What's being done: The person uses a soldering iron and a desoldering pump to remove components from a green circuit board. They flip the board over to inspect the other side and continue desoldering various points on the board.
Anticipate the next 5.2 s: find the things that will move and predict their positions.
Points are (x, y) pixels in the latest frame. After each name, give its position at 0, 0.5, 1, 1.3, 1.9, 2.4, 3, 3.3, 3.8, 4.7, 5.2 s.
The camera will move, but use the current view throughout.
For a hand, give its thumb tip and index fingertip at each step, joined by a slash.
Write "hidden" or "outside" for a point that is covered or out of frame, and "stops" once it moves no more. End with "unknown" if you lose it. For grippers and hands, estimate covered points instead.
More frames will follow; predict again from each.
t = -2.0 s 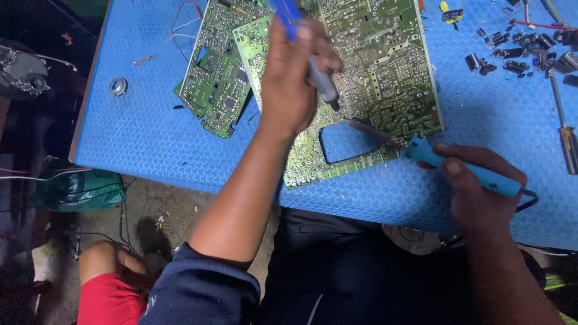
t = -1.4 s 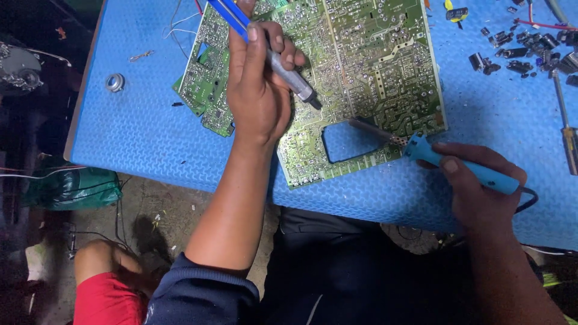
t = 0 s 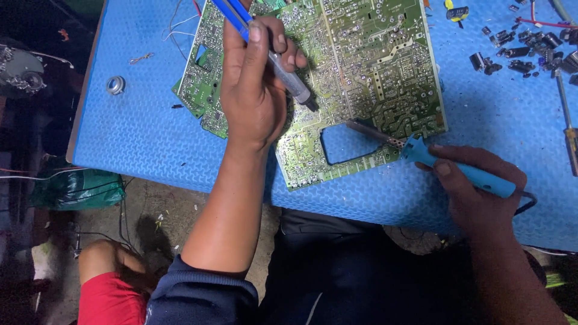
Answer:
light blue soldering iron: (430, 161) (432, 160) (432, 160) (433, 159) (426, 169) (423, 170) (416, 174) (411, 179) (411, 178) stops
blue and silver desoldering pump: (264, 50) (264, 49) (269, 50) (275, 70) (267, 90) (266, 89) (266, 89) (266, 89) (265, 90) (237, 65) (284, 44)
left hand: (258, 32)/(261, 7) (259, 30)/(265, 10) (294, 61)/(287, 24) (303, 105)/(273, 42) (297, 106)/(252, 52) (296, 106)/(252, 51) (295, 106)/(251, 53) (296, 107)/(251, 52) (295, 106)/(252, 52) (183, 13)/(245, 82) (299, 35)/(286, 1)
right hand: (439, 162)/(439, 149) (442, 160)/(441, 148) (443, 161)/(443, 148) (441, 164)/(443, 150) (424, 182)/(429, 167) (422, 181)/(425, 168) (414, 189)/(415, 175) (408, 194)/(410, 178) (409, 191)/(413, 176) stops

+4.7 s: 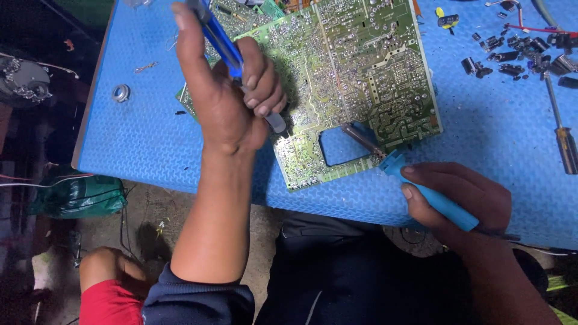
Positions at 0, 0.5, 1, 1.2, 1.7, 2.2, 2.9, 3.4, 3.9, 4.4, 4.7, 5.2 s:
light blue soldering iron: (408, 176) (409, 175) (411, 173) (411, 174) (407, 177) (437, 169) (425, 171) (421, 172) (416, 177) (424, 170) (421, 170) (426, 166)
blue and silver desoldering pump: (237, 70) (282, 51) (322, 49) (330, 53) (378, 65) (226, 74) (257, 130) stops
left hand: (187, 22)/(245, 86) (295, 43)/(283, 11) (338, 51)/(329, 6) (348, 58)/(339, 5) (392, 82)/(408, 35) (243, 57)/(243, 52) (281, 145)/(270, 143) (282, 145)/(270, 143) (283, 144)/(270, 144) stops
right hand: (404, 194)/(408, 176) (406, 194)/(408, 175) (407, 190)/(410, 174) (406, 193)/(408, 175) (404, 195)/(404, 176) (448, 176)/(448, 163) (432, 177)/(434, 164) (427, 179)/(428, 167) (426, 182)/(424, 169) (430, 177)/(429, 163) (428, 176)/(426, 164) (429, 171)/(430, 158)

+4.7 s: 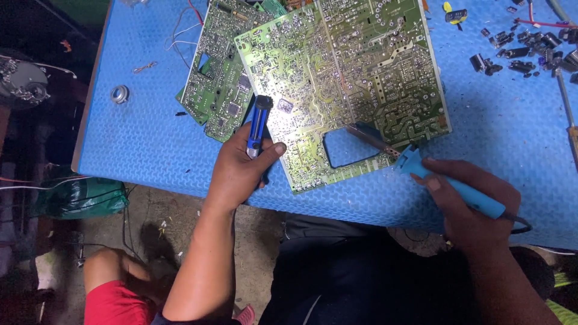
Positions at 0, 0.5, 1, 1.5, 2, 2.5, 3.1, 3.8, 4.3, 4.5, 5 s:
light blue soldering iron: (425, 171) (430, 166) (434, 167) (432, 167) (438, 159) (431, 164) (439, 152) (437, 156) (432, 167) (431, 169) (432, 162)
right hand: (433, 177)/(431, 164) (434, 171)/(434, 158) (443, 172)/(441, 159) (438, 171)/(436, 159) (449, 159)/(440, 147) (438, 170)/(439, 154) (449, 155)/(443, 141) (446, 160)/(444, 146) (441, 173)/(442, 159) (438, 175)/(438, 161) (438, 166)/(437, 151)

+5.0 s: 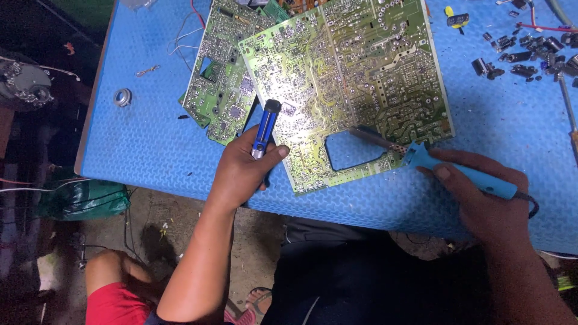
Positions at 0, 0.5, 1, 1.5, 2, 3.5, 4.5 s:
light blue soldering iron: (433, 163) (442, 168) (449, 164) (443, 162) (448, 152) (448, 156) (443, 156)
right hand: (439, 168)/(439, 152) (454, 171)/(449, 158) (458, 170)/(456, 155) (454, 169)/(451, 152) (450, 161)/(446, 142) (458, 162)/(456, 146) (449, 157)/(445, 143)

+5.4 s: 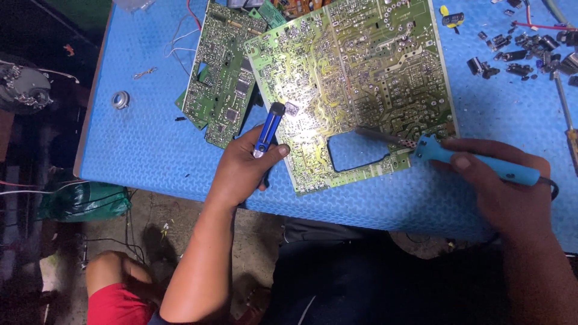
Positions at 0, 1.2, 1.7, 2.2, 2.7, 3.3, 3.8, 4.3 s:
light blue soldering iron: (445, 155) (523, 157) (512, 155) (485, 137) outside outside outside outside
blue and silver desoldering pump: (268, 132) (266, 130) (260, 131) (293, 111) (474, 47) (544, 43) (543, 65) (535, 78)
large green circuit board with cutout: (350, 91) (353, 89) (352, 93) (377, 65) outside outside outside outside
left hand: (285, 149)/(282, 130) (286, 148)/(279, 148) (287, 150)/(279, 141) (345, 142)/(344, 107) (513, 76)/(498, 49) (560, 49)/(577, 12) (529, 61)/outside (509, 57)/(567, 38)
right hand: (456, 156)/(451, 144) (554, 165)/(528, 146) (571, 163)/(542, 139) (419, 176)/(430, 137) outside outside outside outside

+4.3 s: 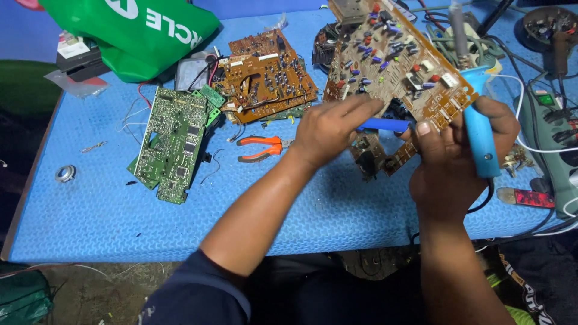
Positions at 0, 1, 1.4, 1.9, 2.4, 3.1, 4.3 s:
light blue soldering iron: (474, 97) (457, 104) (387, 124) (353, 134) (322, 159) (332, 164) (327, 185)
blue and silver desoldering pump: (375, 124) (356, 129) (299, 125) (286, 166) (273, 184) (266, 180) (269, 181)
large green circuit board with cutout: (397, 81) (382, 84) (324, 88) (284, 125) (266, 139) stops
left hand: (360, 114)/(379, 102) (351, 125)/(366, 111) (321, 119)/(319, 109) (279, 148)/(285, 148) (258, 176)/(261, 171) (252, 164)/(265, 175) (258, 163)/(273, 172)
right hand: (424, 126)/(477, 105) (407, 135)/(457, 112) (344, 159)/(390, 135) (327, 174)/(355, 144) (331, 172)/(326, 159) (353, 164)/(334, 156) (338, 183)/(328, 177)

